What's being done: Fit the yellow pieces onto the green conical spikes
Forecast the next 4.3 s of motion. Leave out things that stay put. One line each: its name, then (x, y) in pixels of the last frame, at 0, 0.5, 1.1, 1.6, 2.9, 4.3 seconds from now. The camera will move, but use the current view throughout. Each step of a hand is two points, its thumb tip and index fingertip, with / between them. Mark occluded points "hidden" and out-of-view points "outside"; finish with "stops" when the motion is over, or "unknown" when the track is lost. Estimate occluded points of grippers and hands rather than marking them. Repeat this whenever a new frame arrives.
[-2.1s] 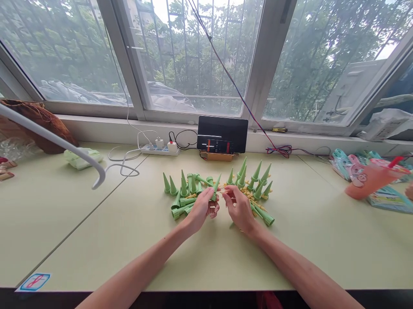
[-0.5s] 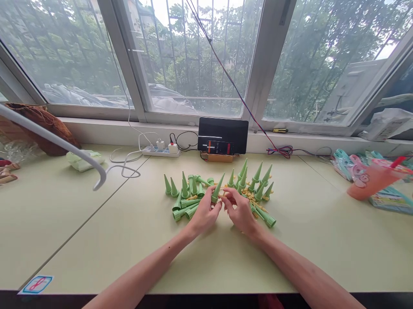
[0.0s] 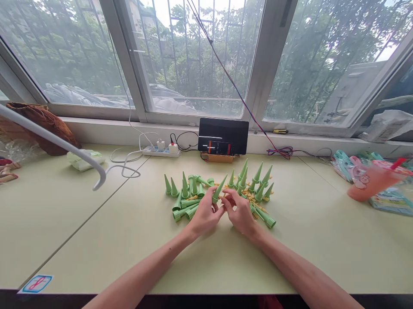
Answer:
right hand: (223, 199)/(221, 194) (223, 200)/(221, 197) (224, 199)/(221, 198) (226, 197)/(222, 199) (226, 197)/(222, 201) (227, 196)/(239, 211)

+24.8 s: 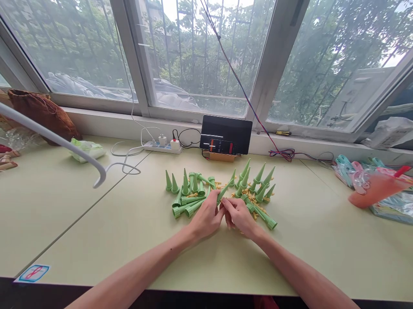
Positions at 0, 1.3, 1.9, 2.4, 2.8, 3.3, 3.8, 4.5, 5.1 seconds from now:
left hand: (224, 205)/(226, 198) (223, 206)/(226, 198) (223, 206)/(226, 198) (224, 205)/(226, 197) (224, 205)/(226, 196) (224, 205)/(226, 196) (225, 211)/(226, 194) (223, 211)/(227, 192) (215, 187)/(223, 186)

